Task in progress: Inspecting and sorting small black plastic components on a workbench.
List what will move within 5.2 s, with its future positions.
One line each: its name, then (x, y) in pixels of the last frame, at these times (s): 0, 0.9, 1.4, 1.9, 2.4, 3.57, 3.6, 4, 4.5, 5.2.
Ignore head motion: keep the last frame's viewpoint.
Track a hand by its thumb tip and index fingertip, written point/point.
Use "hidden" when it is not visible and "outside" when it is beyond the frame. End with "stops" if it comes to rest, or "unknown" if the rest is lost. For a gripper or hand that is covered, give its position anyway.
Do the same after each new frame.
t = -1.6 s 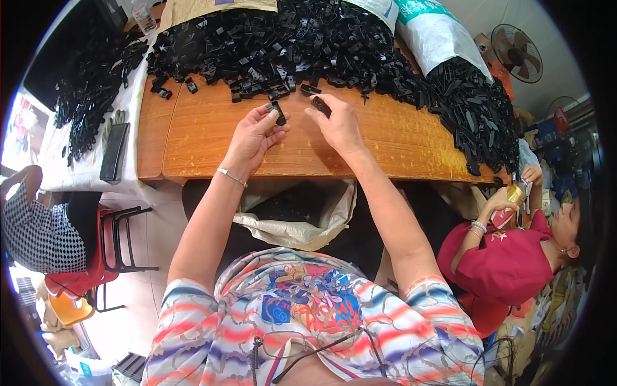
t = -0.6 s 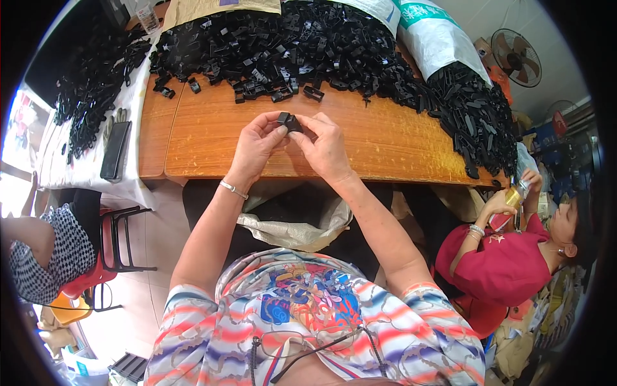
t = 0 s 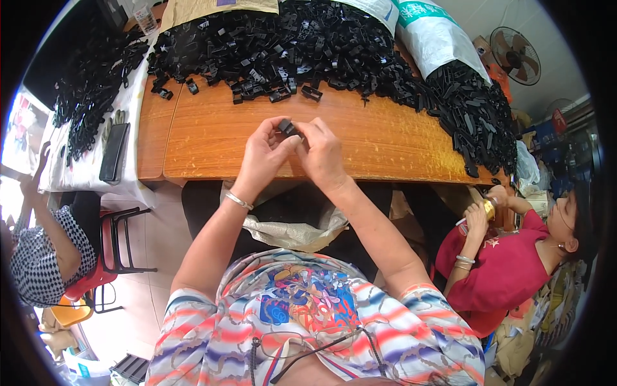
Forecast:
black plastic buckle frame: (311, 94) (302, 105) (293, 110) (294, 108) (294, 109) hidden hidden hidden hidden hidden
black plastic clip insert: hidden hidden (311, 80) (309, 95) (304, 114) hidden hidden hidden hidden hidden
black plastic buckle frame: hidden hidden hidden hidden (281, 96) (289, 96) (289, 97) (291, 105) (295, 107) (299, 120)
black plastic clip insert: hidden hidden hidden hidden hidden (328, 119) (326, 120) (332, 120) (305, 110) (305, 126)
left hand: (294, 135)/(289, 123) (300, 106)/(298, 97) (290, 106)/(288, 112) (293, 109)/(289, 101) (298, 116)/(297, 103) (285, 101)/(283, 95) (285, 100)/(283, 95) (291, 110)/(288, 100) (294, 112)/(295, 102) (305, 128)/(301, 117)
right hand: (293, 142)/(297, 127) (310, 109)/(310, 99) (318, 86)/(310, 80) (311, 103)/(316, 93) (302, 122)/(307, 110) (329, 110)/(330, 109) (330, 110)/(332, 109) (336, 123)/(333, 112) (304, 118)/(310, 108) (301, 134)/(312, 126)

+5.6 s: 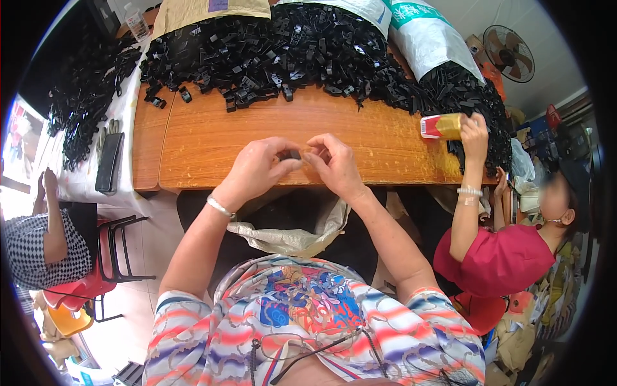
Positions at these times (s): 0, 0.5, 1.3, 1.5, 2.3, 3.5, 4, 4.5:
black plastic buckle frame: hidden hidden (279, 123) (282, 130) (282, 118) (277, 136) hidden hidden
black plastic clip insert: hidden (287, 90) (289, 123) (293, 130) (293, 126) (284, 142) hidden hidden
left hand: (292, 155)/(289, 145) (265, 101)/(264, 95) (289, 131)/(284, 116) (287, 139)/(288, 114) (283, 127)/(284, 111) (282, 137)/(281, 135) (262, 164)/(257, 148) (262, 112)/(266, 92)
right hand: (305, 155)/(311, 144) (286, 96)/(287, 86) (288, 126)/(290, 112) (288, 135)/(287, 120) (293, 132)/(293, 113) (282, 153)/(290, 140) (290, 90)/(288, 75) (286, 88)/(276, 80)

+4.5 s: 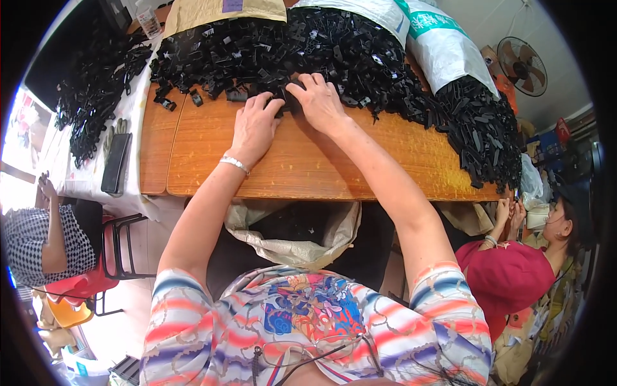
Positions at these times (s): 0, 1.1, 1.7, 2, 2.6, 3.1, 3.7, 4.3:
black plastic buckle frame: hidden (298, 151) (289, 152) (294, 158) (295, 187) hidden hidden hidden
black plastic clip insert: hidden (338, 135) (309, 149) (306, 157) (306, 187) hidden hidden hidden
black plastic buckle frame: hidden hidden hidden hidden hidden (307, 121) (311, 142) (311, 142)
left hand: (276, 119)/(281, 100) (297, 162)/(294, 146) (293, 157)/(289, 144) (297, 161)/(294, 149) (295, 188)/(294, 179) (263, 141)/(260, 135) (273, 157)/(271, 145) (274, 152)/(270, 145)
right hand: (302, 96)/(293, 88) (343, 142)/(344, 135) (315, 154)/(316, 143) (310, 160)/(305, 149) (303, 198)/(308, 189) (304, 127)/(307, 121) (324, 124)/(323, 122) (324, 102)/(325, 90)

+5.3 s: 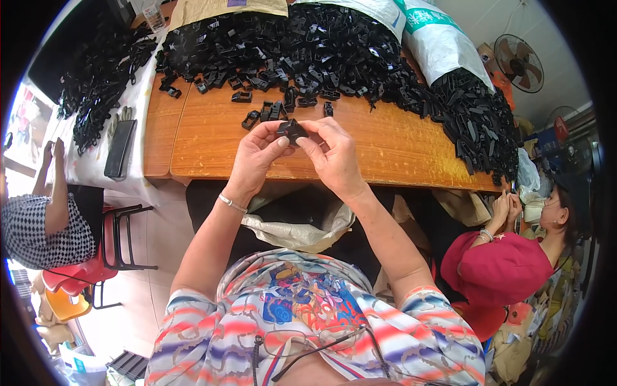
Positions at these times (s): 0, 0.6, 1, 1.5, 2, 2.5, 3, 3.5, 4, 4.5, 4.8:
black plastic buckle frame: (284, 129) (286, 147) hidden hidden hidden hidden hidden hidden hidden hidden hidden
black plastic clip insert: (296, 131) (294, 155) hidden hidden hidden hidden hidden hidden hidden hidden hidden
black plastic buckle frame: (310, 128) (310, 128) (310, 128) (307, 132) (302, 136) (300, 141) (304, 149) (297, 189) hidden hidden hidden
black plastic clip insert: (328, 109) (328, 109) (328, 109) (328, 114) (319, 123) (312, 141) (311, 149) (302, 187) hidden hidden hidden
black plastic buckle frame: hidden hidden hidden hidden hidden hidden hidden hidden (280, 116) (282, 119) (279, 129)
black plastic buckle frame: hidden hidden hidden hidden hidden hidden hidden hidden (305, 104) (294, 113) (293, 123)
left hand: (284, 138)/(286, 124) (292, 150)/(290, 144) (291, 168)/(287, 150) (300, 138)/(298, 126) (296, 143)/(295, 130) (303, 146)/(301, 134) (301, 144)/(302, 142) (276, 133)/(280, 117) (274, 118)/(276, 111) (279, 122)/(281, 115) (278, 132)/(279, 122)
right hand: (300, 141)/(302, 125) (293, 165)/(302, 152) (331, 133)/(334, 131) (333, 120)/(337, 113) (322, 129)/(322, 120) (318, 144)/(312, 135) (306, 155)/(308, 142) (307, 191)/(308, 177) (307, 108)/(307, 97) (289, 123)/(295, 108) (299, 130)/(301, 118)

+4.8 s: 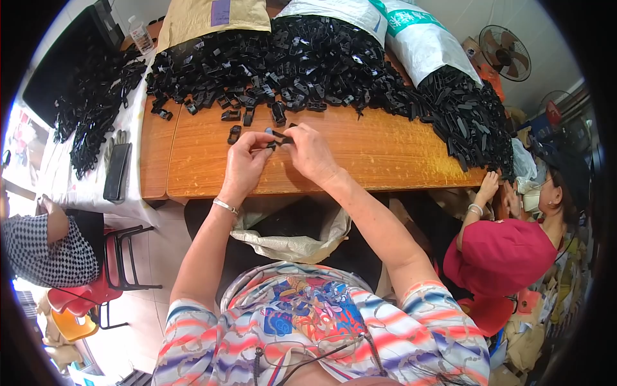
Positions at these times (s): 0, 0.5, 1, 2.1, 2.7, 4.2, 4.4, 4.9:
black plastic buckle frame: (269, 145) (253, 151) (257, 156) hidden (282, 193) hidden hidden hidden
black plastic buckle frame: (281, 137) (284, 155) (284, 155) (284, 155) (284, 155) (285, 153) (285, 156) (287, 160)
black plastic clip insert: hidden (296, 129) (298, 141) hidden (292, 193) hidden hidden hidden
black plastic clip insert: hidden hidden hidden hidden hidden (294, 147) (297, 153) (299, 159)
left hand: (267, 147)/(268, 138) (261, 154)/(254, 143) (259, 162)/(256, 147) (274, 169)/(272, 157) (283, 198)/(284, 187) (283, 162)/(280, 150) (284, 161)/(280, 149) (291, 166)/(287, 157)
right hand: (288, 143)/(289, 132) (299, 142)/(300, 135) (303, 133)/(299, 128) (283, 171)/(280, 156) (286, 205)/(288, 186) (299, 146)/(299, 135) (299, 157)/(297, 146) (301, 163)/(296, 153)

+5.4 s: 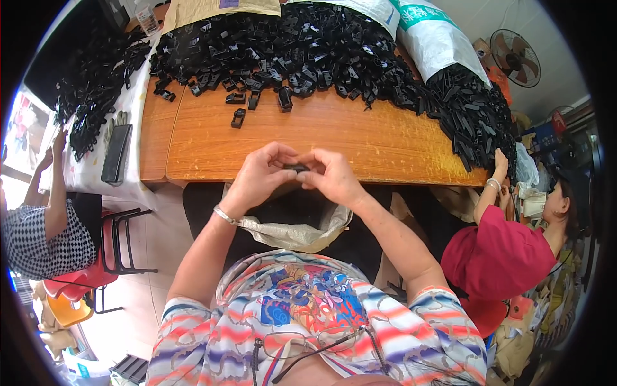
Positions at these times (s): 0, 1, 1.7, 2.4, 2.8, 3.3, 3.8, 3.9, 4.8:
black plastic buckle frame: (284, 99) (277, 104) (287, 118) (290, 122) (290, 137) hidden hidden hidden hidden
black plastic clip insert: hidden (335, 88) (305, 115) (300, 126) (299, 143) hidden hidden hidden hidden
black plastic buckle frame: hidden hidden (278, 98) (278, 98) (278, 98) (278, 98) (279, 101) (278, 101) (289, 129)
black plastic clip insert: hidden hidden hidden hidden hidden hidden (340, 112) (328, 123) (309, 126)
left hand: (291, 168)/(292, 155) (278, 110)/(273, 100) (283, 118)/(281, 110) (289, 130)/(290, 111) (301, 139)/(300, 123) (288, 184)/(285, 166) (268, 107)/(276, 96) (268, 104)/(275, 96) (293, 134)/(292, 122)
right hand: (298, 177)/(297, 166) (332, 91)/(341, 85) (306, 121)/(309, 110) (296, 133)/(301, 120) (297, 149)/(304, 141) (365, 109)/(365, 101) (343, 111)/(340, 106) (337, 120)/(332, 112) (309, 122)/(307, 117)

